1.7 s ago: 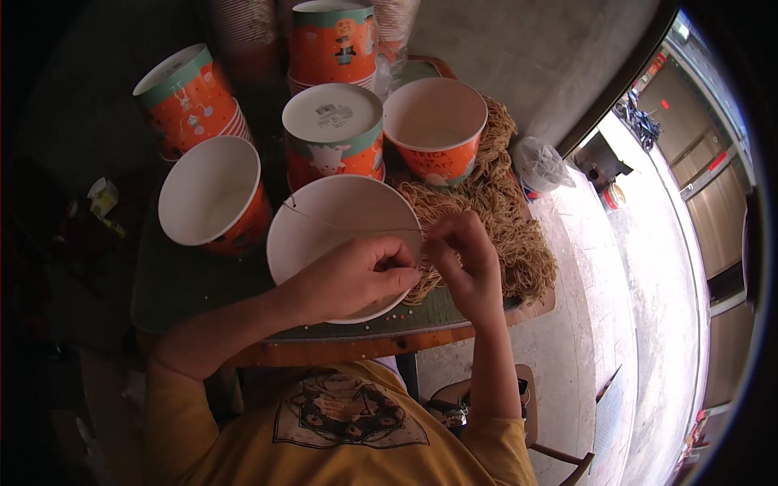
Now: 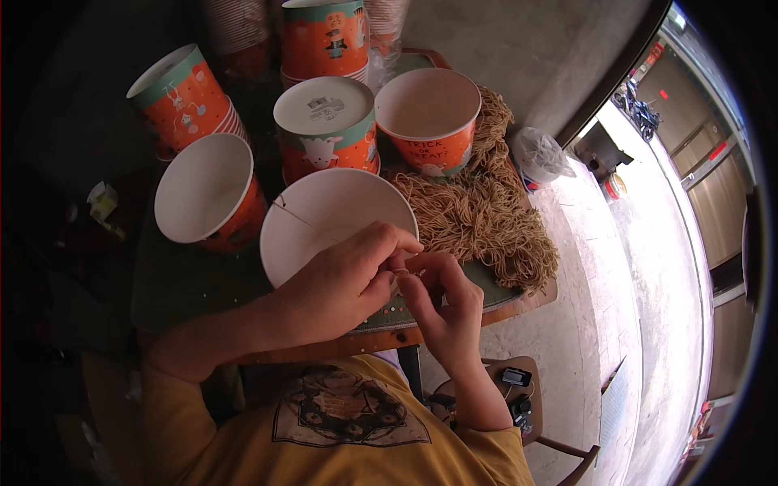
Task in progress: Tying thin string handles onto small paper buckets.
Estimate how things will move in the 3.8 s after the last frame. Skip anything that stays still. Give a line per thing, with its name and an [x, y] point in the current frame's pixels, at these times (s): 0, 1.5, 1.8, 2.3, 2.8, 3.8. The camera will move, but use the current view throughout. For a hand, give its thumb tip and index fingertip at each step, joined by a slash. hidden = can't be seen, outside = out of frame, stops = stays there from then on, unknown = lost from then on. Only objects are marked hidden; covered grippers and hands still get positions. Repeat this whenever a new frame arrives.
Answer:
left hand: [393, 277]/[413, 254] [389, 276]/[398, 267] [391, 274]/[397, 264] [391, 276]/[397, 266] [396, 278]/[407, 256] [402, 275]/[409, 257]

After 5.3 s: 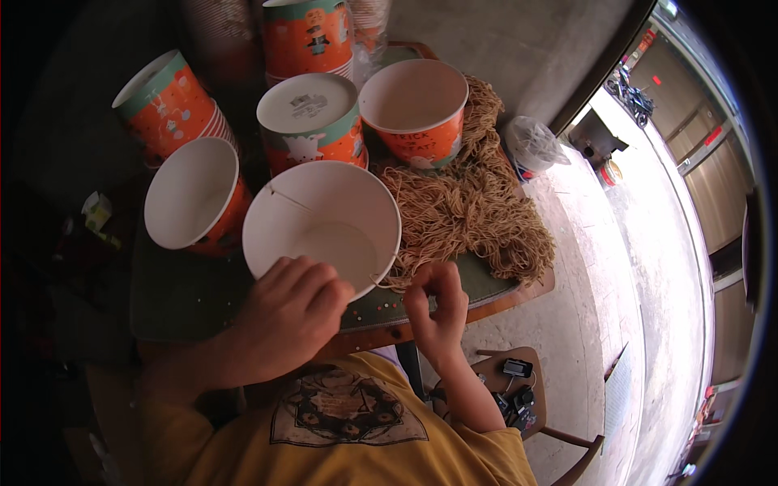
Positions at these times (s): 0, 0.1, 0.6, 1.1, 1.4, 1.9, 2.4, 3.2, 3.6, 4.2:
orange paper bucket: [322, 230] [321, 223] [320, 224] [323, 227] [340, 222] [352, 226] [339, 191] [136, 45] [153, 67] [161, 91]
thin tan string: [326, 219] [342, 223] [340, 248] [331, 257] [358, 261] [365, 260] [399, 158] hidden hidden hidden
left hand: [332, 310]/[342, 294] [308, 301]/[323, 283] [347, 327]/[352, 316] [334, 315]/[342, 315] [323, 296]/[330, 297] [314, 292]/[324, 288] [250, 305]/[226, 263] [105, 109]/[81, 58] [138, 108]/[112, 71] [151, 118]/[121, 94]
right hand: [410, 285]/[419, 279] [398, 306]/[405, 299] [357, 345]/[359, 334] [351, 362]/[348, 357] [346, 373]/[343, 372] [343, 372]/[333, 370] [442, 219]/[441, 209] [198, 11]/[197, 19] [188, 44]/[197, 41] [189, 74]/[203, 62]

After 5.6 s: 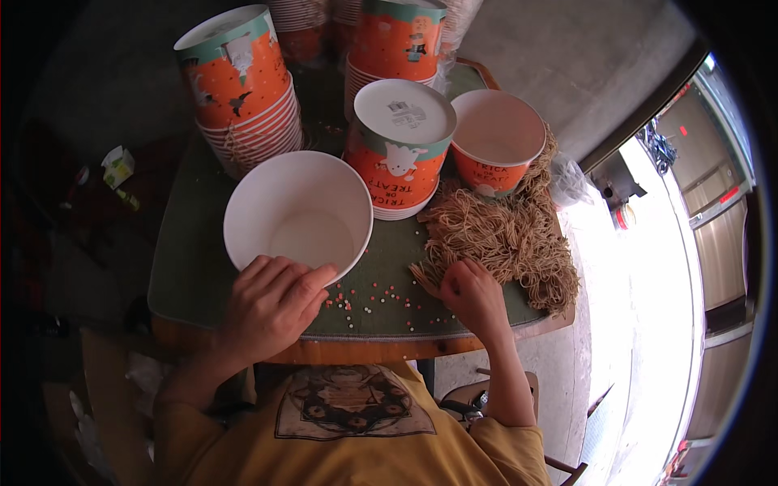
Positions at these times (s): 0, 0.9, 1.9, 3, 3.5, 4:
thin tan string: [430, 284] [416, 279] [428, 300] [424, 279] [419, 274] [411, 273]
left hand: [316, 294]/[331, 267] [405, 322]/[409, 288] [341, 339]/[333, 347] [322, 285]/[334, 259] [321, 285]/[332, 261] [327, 259]/[323, 260]
right hand: [448, 281]/[454, 281] [420, 308]/[422, 302] [357, 344]/[358, 332] [349, 276]/[350, 281] [344, 267]/[348, 271] [337, 268]/[346, 273]

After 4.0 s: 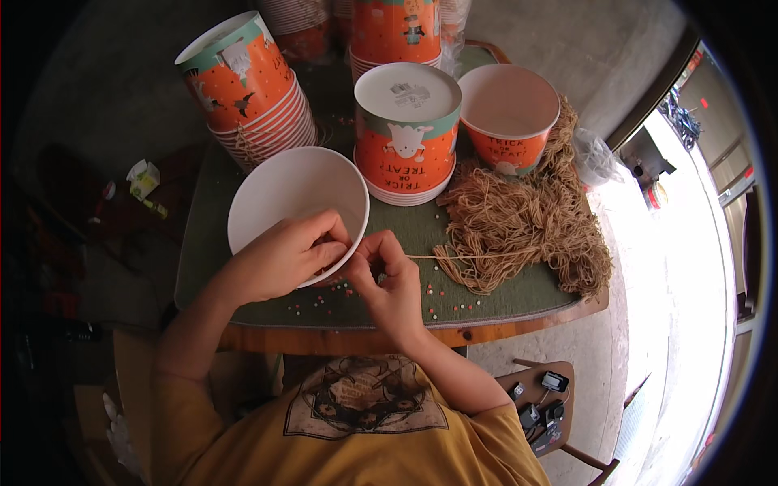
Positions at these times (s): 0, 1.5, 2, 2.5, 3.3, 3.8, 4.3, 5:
thin tan string: [428, 258] [437, 275] [397, 258] [373, 241] [377, 233] [354, 248] [365, 244] [354, 248]
left hand: [339, 247]/[337, 249] [350, 234]/[353, 235] [361, 237]/[363, 248] [364, 230]/[367, 240] [350, 238]/[357, 222] [350, 234]/[359, 221] [345, 250]/[355, 226] [344, 253]/[353, 244]
right hand: [351, 257]/[361, 261] [343, 286]/[343, 288] [394, 197]/[376, 216] [364, 253]/[378, 258] [392, 234]/[381, 227] [361, 252]/[376, 245] [381, 242]/[388, 241] [359, 256]/[369, 253]

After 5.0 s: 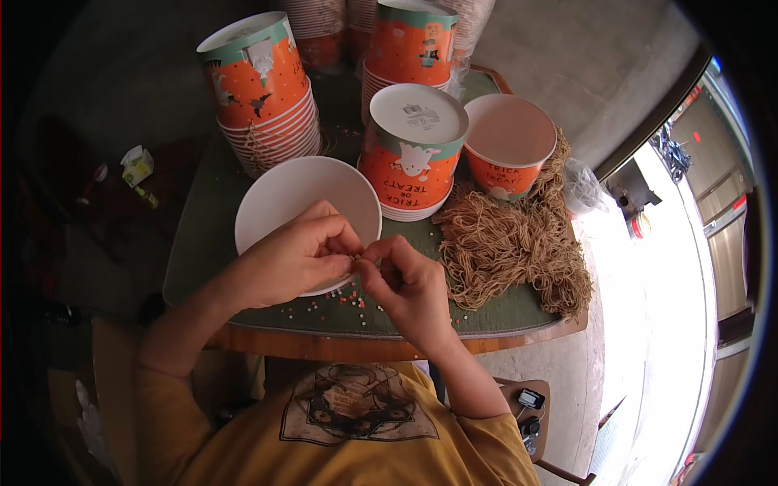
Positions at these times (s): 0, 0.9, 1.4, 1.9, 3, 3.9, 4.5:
thin tan string: [357, 258] [363, 258] [363, 258] [364, 255] [361, 256] [371, 253] [375, 253]
left hand: [348, 262]/[356, 254] [357, 269]/[357, 257] [363, 270]/[366, 260] [355, 263]/[350, 253] [350, 258]/[345, 248] [361, 258]/[356, 244] [364, 255]/[359, 225]
right hand: [361, 265]/[371, 263] [371, 260]/[375, 256] [374, 258]/[375, 252] [371, 259]/[377, 255] [369, 261]/[377, 256] [375, 260]/[386, 257] [379, 261]/[387, 244]

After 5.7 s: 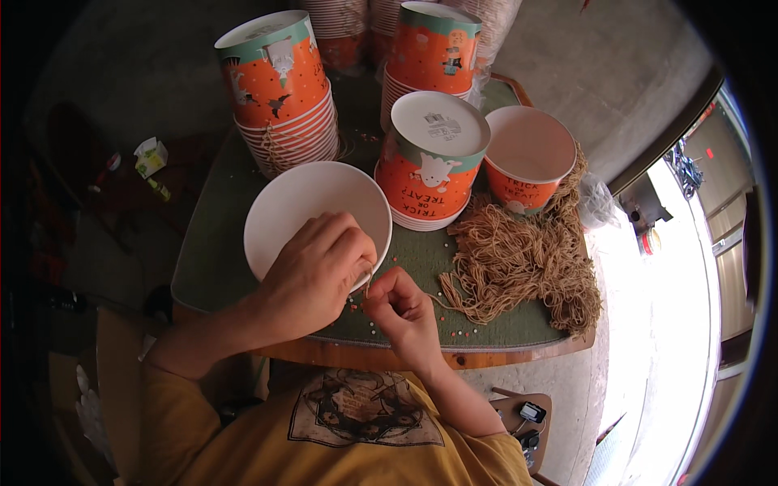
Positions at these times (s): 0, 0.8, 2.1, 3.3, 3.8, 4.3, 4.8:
orange paper bucket: [317, 219] [351, 213] [345, 203] [303, 230] stops
thin tan string: [368, 282] [353, 300] [325, 328] [384, 224] [379, 233] [365, 214] [369, 218]
left hand: [360, 263]/[362, 258] [346, 310]/[353, 302] [313, 267]/[325, 269] [245, 226]/[242, 226] [376, 328]/[382, 328] [344, 333]/[342, 343] [345, 337]/[334, 337]
right hand: [368, 301]/[374, 299] [355, 326]/[361, 318] [338, 364]/[326, 353] [443, 248]/[428, 266] [429, 248]/[402, 268] [386, 307]/[385, 276] [362, 335]/[364, 326]

